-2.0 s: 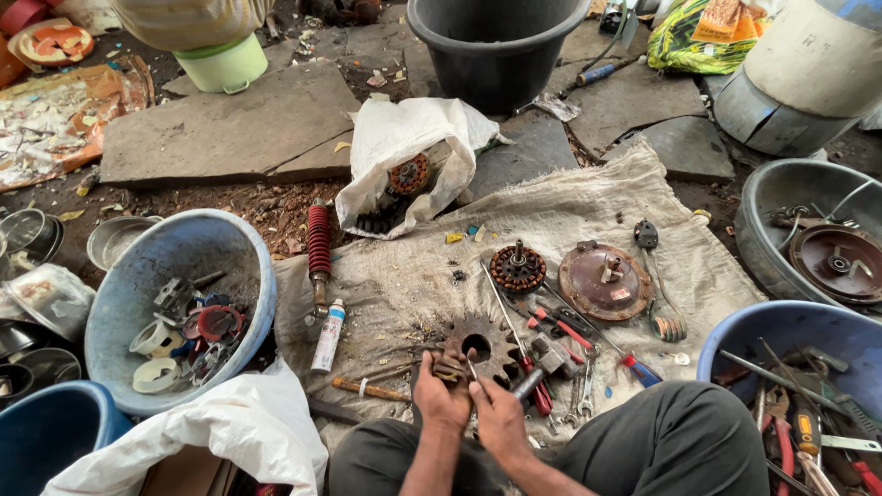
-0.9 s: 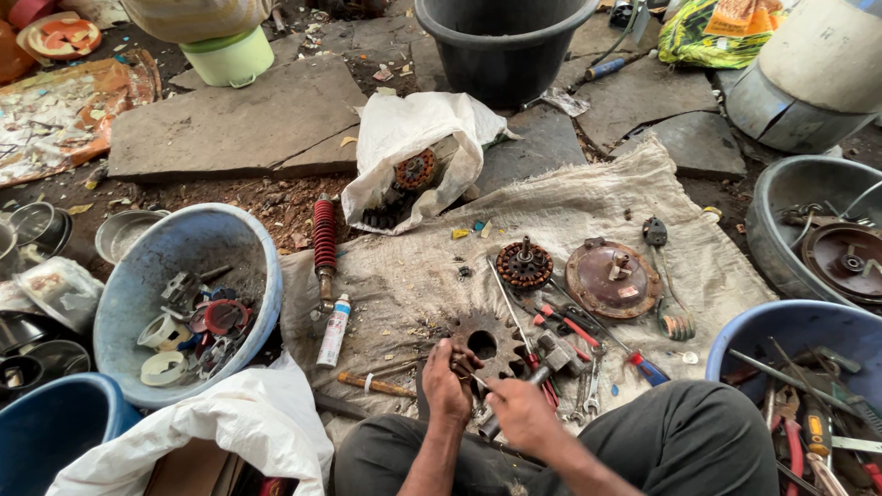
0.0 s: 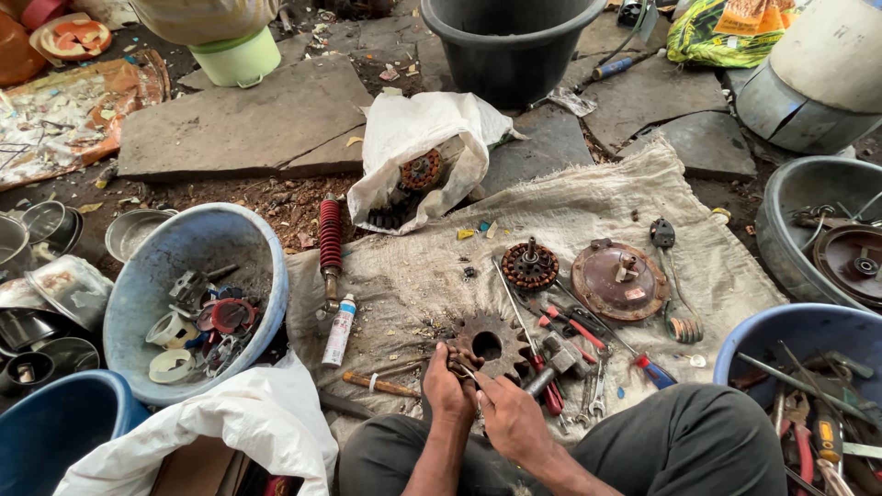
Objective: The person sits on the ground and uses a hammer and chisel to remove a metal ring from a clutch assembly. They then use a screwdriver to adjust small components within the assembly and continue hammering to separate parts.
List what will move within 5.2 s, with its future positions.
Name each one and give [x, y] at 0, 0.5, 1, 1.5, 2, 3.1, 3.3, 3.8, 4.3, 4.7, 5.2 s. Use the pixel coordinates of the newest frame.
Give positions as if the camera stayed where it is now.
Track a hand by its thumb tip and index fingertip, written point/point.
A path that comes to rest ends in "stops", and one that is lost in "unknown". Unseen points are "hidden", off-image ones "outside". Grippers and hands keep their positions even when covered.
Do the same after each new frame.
small copper-wound motor part: [462, 362] [462, 359] [467, 364] [465, 364] [466, 361] [458, 345] stops
metal-handled hammer: [546, 376] [546, 376] [546, 376] [546, 376] [546, 376] [536, 383] [537, 381] [548, 384] [551, 369] [515, 349] [502, 354]
thin green-handled screwdriver: [477, 379] [475, 370] [482, 377] [477, 373] [485, 379] hidden hidden hidden [516, 422] stops
left hand: [437, 345]/[451, 351] [444, 346]/[463, 351] [444, 345]/[460, 350] [445, 350]/[460, 354] [449, 347]/[464, 351] [475, 353]/[459, 332] stops
right hand: [480, 394]/[477, 375] [482, 390]/[479, 371] [486, 386]/[477, 374] [485, 394]/[480, 367] [485, 386]/[479, 369] [536, 400]/[554, 374] [531, 367]/[571, 359] [543, 374]/[546, 376] [543, 358]/[542, 363] [508, 366]/[519, 343] [495, 372]/[500, 356]

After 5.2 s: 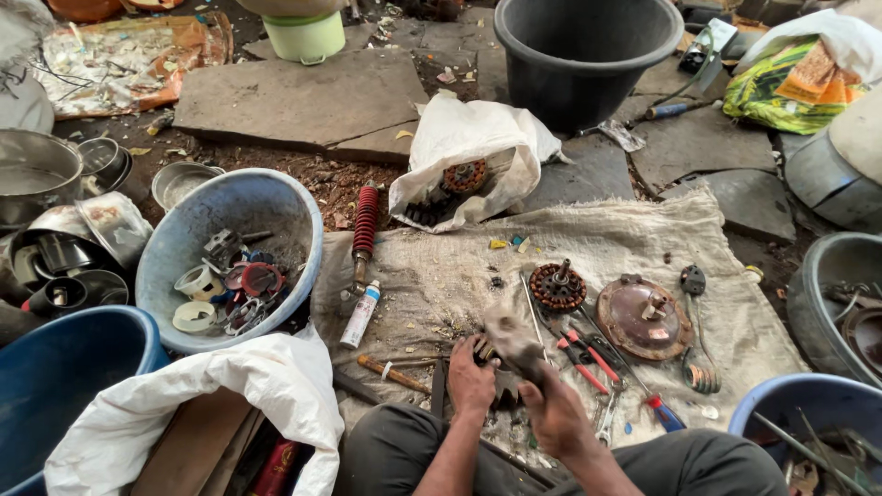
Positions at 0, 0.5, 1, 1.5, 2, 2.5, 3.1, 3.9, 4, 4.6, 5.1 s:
left hand: [494, 363]/[475, 337] [493, 361]/[475, 341] [493, 364]/[478, 341] [492, 364]/[479, 341] [487, 356]/[469, 335] [484, 361]/[473, 337] [487, 358]/[472, 337] [479, 349]/[465, 340] [481, 349]/[461, 339] [480, 346]/[465, 339] [489, 359]/[459, 336]
right hand: [518, 381]/[522, 367] [513, 374]/[520, 367] [513, 371]/[519, 381] [523, 374]/[525, 380] [527, 380]/[525, 379] [511, 368]/[518, 367] [515, 371]/[518, 375] [529, 369]/[524, 389] [528, 370]/[522, 388] [520, 375]/[522, 385] [510, 383]/[523, 379]

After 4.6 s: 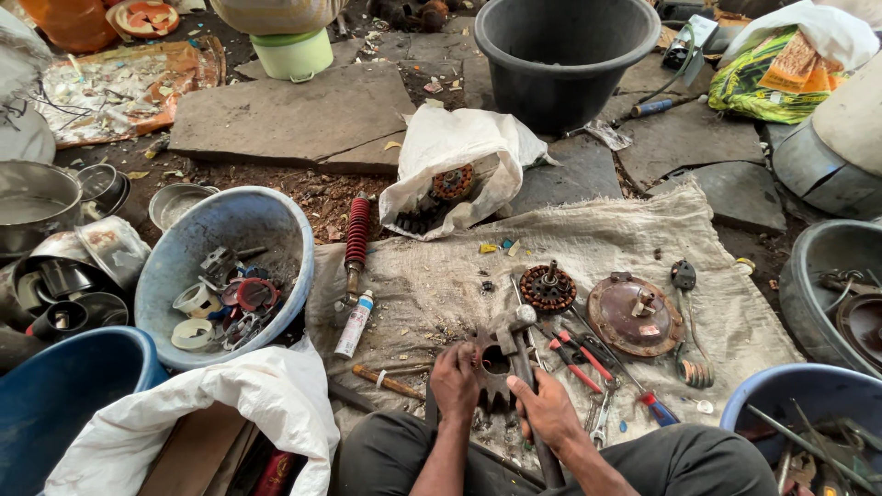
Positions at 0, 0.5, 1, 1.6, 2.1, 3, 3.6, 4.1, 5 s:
small copper-wound motor part: [464, 355] [466, 356] [471, 362] [469, 352] [466, 354] [467, 357] [461, 352] [457, 366] [558, 353]
metal-handled hammer: [524, 366] [503, 371] [505, 373] [517, 365] [503, 371] [510, 376] [533, 376] [513, 406] [518, 401]
left hand: [473, 350]/[458, 343] [481, 362]/[451, 341] [480, 366]/[455, 343] [479, 362]/[449, 336] [476, 361]/[451, 337] [473, 365]/[452, 342] [463, 361]/[454, 343] [459, 372]/[456, 347] [541, 419]/[511, 419]
right hand: [510, 377]/[514, 388] [502, 386]/[515, 381] [501, 385]/[513, 378] [509, 383]/[510, 372] [502, 388]/[517, 380] [502, 381]/[512, 372] [522, 378]/[524, 393] [501, 418]/[517, 417] [572, 341]/[565, 340]

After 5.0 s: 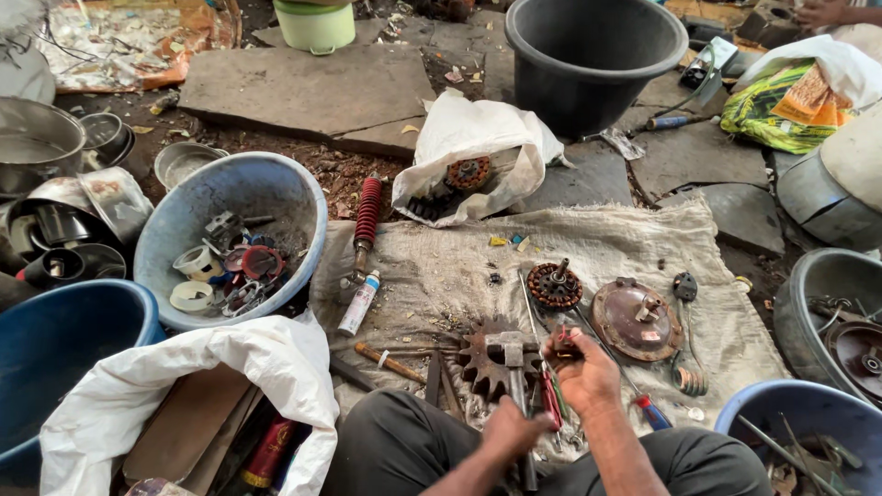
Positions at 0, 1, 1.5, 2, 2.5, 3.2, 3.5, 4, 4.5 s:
small copper-wound motor part: [562, 344] [469, 325] [461, 303] [481, 307] [467, 327] [477, 336] [488, 333] [490, 343] [496, 351]
metal-handled hammer: [518, 387] [423, 356] [417, 348] [422, 357] [418, 354] [421, 367] [429, 367] stops
left hand: [538, 407]/[509, 405] [428, 332]/[395, 330] [411, 321]/[391, 321] [416, 324]/[399, 323] [416, 328]/[402, 328] [436, 323]/[435, 317] [496, 340]/[486, 320] [501, 351]/[477, 334] [508, 363]/[482, 337]
right hand: [578, 334]/[571, 333] [461, 322]/[466, 305] [461, 321]/[465, 294] [460, 318]/[463, 298] [457, 337]/[461, 309] [493, 322]/[478, 321] [505, 340]/[485, 338] [581, 361]/[584, 360] [568, 378]/[570, 371]

